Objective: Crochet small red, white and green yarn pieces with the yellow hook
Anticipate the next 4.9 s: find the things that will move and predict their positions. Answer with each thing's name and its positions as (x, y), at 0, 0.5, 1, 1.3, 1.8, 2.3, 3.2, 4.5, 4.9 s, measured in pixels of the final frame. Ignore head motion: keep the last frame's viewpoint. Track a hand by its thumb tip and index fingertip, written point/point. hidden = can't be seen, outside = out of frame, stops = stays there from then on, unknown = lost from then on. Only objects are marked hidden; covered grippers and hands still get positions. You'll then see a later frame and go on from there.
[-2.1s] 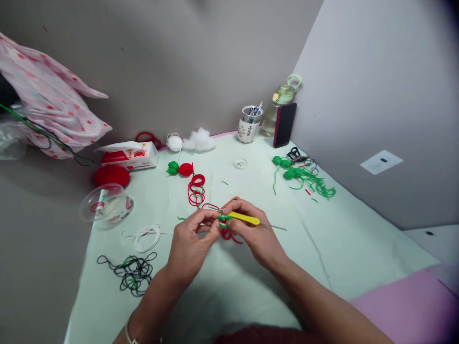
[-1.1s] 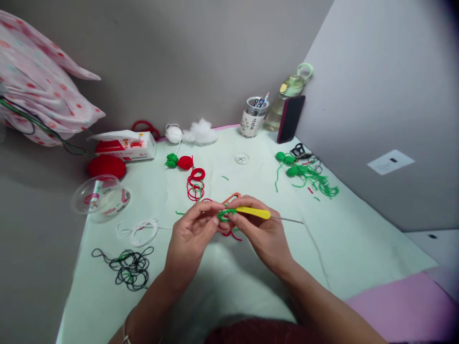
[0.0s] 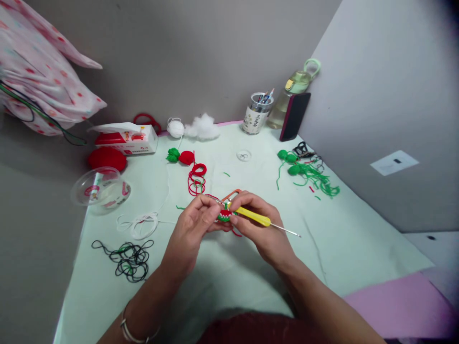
yellow crochet hook: (253, 216) (251, 214) (264, 209) (258, 217) (259, 217) (260, 224) (266, 244) (263, 210) (268, 211)
small red, white and green crochet piece: (224, 213) (225, 212) (240, 220) (231, 228) (230, 221) (233, 222) (222, 214) (222, 210) (221, 214)
left hand: (222, 205)/(219, 212) (228, 211)/(217, 210) (213, 203)/(208, 232) (168, 186)/(159, 201) (238, 225)/(240, 207) (239, 221)/(235, 195) (231, 212)/(226, 194) (226, 209)/(222, 190) (222, 207)/(223, 194)
right hand: (226, 215)/(231, 212) (226, 215)/(232, 211) (241, 218)/(249, 213) (233, 226)/(241, 222) (232, 222)/(239, 221) (239, 219)/(231, 204) (245, 226)/(228, 219) (250, 205)/(235, 201) (252, 206)/(236, 206)

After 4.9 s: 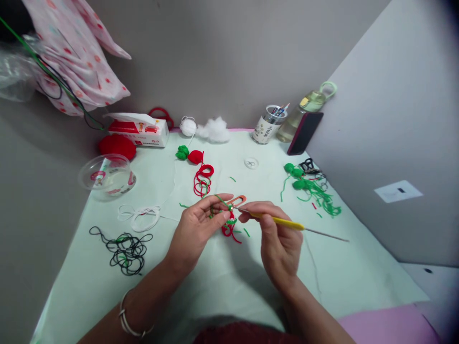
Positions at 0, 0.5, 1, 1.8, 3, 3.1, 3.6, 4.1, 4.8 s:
yellow crochet hook: (280, 221) (285, 217) (275, 206) (279, 214) (280, 214) (280, 214) (280, 216) (283, 220) (282, 220)
left hand: (232, 210)/(233, 197) (232, 216)/(237, 204) (236, 217)/(240, 205) (234, 214)/(238, 203) (235, 215)/(238, 201) (234, 216)/(237, 203) (237, 218)/(237, 199) stops
right hand: (264, 214)/(247, 211) (270, 209)/(257, 209) (272, 197)/(258, 205) (261, 205)/(251, 205) (263, 206)/(253, 210) (262, 207)/(253, 210) (261, 209)/(252, 211) (262, 212)/(252, 214) (260, 214)/(250, 215)

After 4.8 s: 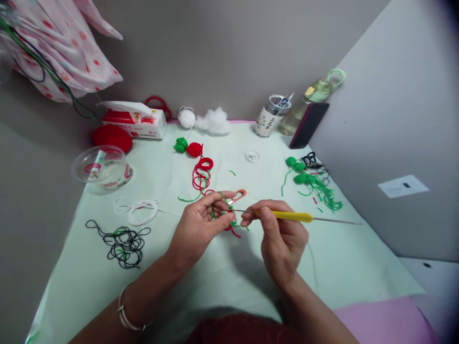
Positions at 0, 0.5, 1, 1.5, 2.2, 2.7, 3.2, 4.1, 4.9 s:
yellow crochet hook: (285, 215) (284, 218) (284, 216) (283, 218) (288, 224) (284, 222) (283, 222) (279, 209) (280, 214)
left hand: (238, 213)/(238, 196) (238, 214)/(238, 196) (240, 214)/(238, 197) (239, 214)/(238, 198) (238, 215)/(235, 209) (239, 215)/(237, 206) (238, 215)/(234, 215) (242, 214)/(224, 176) (244, 213)/(235, 188)
right hand: (261, 208)/(251, 209) (261, 210)/(250, 211) (261, 209)/(250, 210) (259, 211)/(248, 214) (262, 215)/(249, 216) (259, 215)/(245, 218) (259, 215)/(247, 217) (257, 207)/(249, 208) (260, 210)/(249, 203)

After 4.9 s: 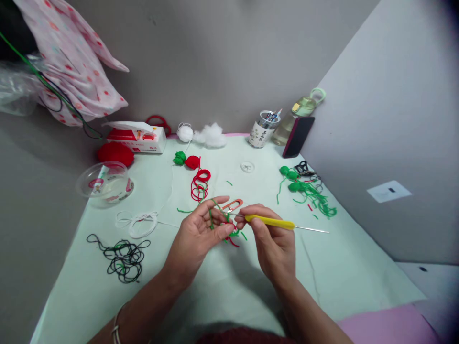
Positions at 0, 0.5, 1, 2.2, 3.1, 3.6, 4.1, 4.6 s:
yellow crochet hook: (270, 222) (278, 250) (283, 259) (284, 262) (277, 257) (279, 247) (281, 229) (285, 244)
small red, white and green crochet piece: (232, 228) (237, 232) (226, 224) (226, 223) (220, 220) stops
left hand: (238, 222)/(230, 199) (244, 232)/(231, 193) (228, 219)/(216, 190) (231, 222)/(224, 193) (226, 221)/(217, 188) (228, 220)/(218, 186) (224, 221)/(222, 190) (223, 217)/(218, 189)
right hand: (253, 218)/(242, 212) (245, 231)/(235, 225) (251, 237)/(236, 234) (248, 238)/(233, 239) (243, 236)/(231, 229) (245, 232)/(234, 229) (255, 224)/(245, 220) (251, 232)/(241, 227)

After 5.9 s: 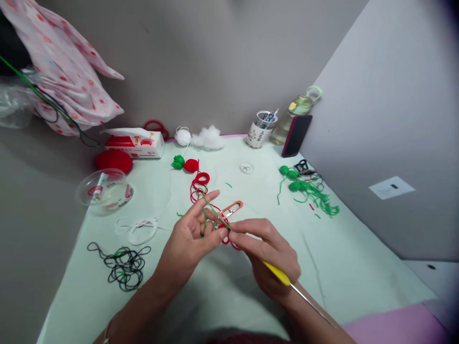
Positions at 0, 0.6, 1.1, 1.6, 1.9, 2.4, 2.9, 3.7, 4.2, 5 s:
yellow crochet hook: (271, 268) (251, 272) (245, 273) (245, 272) (246, 274) (273, 263) (271, 231) (279, 265) (259, 276) (250, 275)
small red, white and green crochet piece: (222, 227) (215, 225) (209, 222) (210, 219) (209, 221) (221, 226) (229, 231) (228, 232) (218, 230) (207, 224)
left hand: (234, 233)/(221, 190) (225, 227)/(216, 189) (214, 224)/(211, 189) (214, 220)/(210, 187) (207, 220)/(217, 199) (230, 227)/(218, 192) (237, 226)/(230, 200) (238, 231)/(227, 195) (231, 235)/(220, 192) (211, 223)/(215, 190)
right hand: (243, 244)/(230, 237) (231, 250)/(218, 241) (230, 253)/(218, 247) (232, 253)/(218, 247) (233, 256)/(214, 249) (244, 242)/(228, 239) (253, 233)/(240, 232) (251, 248)/(233, 241) (233, 256)/(218, 251) (234, 258)/(218, 251)

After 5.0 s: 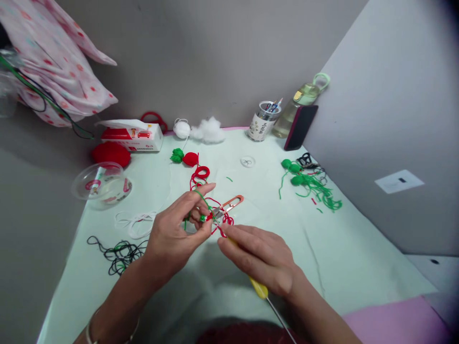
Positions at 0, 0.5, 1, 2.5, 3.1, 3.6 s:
yellow crochet hook: (250, 270) (274, 233) (273, 222) (256, 272) (269, 269) (257, 267)
small red, white and green crochet piece: (206, 219) (227, 223) (227, 222) (232, 230) (223, 226) (217, 224)
left hand: (210, 218)/(214, 184) (233, 221)/(221, 190) (224, 214)/(224, 191) (238, 229)/(208, 183) (229, 223)/(210, 181) (224, 223)/(214, 185)
right hand: (233, 253)/(217, 246) (245, 227)/(240, 224) (255, 221)/(250, 221) (240, 246)/(229, 240) (242, 248)/(225, 235) (237, 244)/(222, 242)

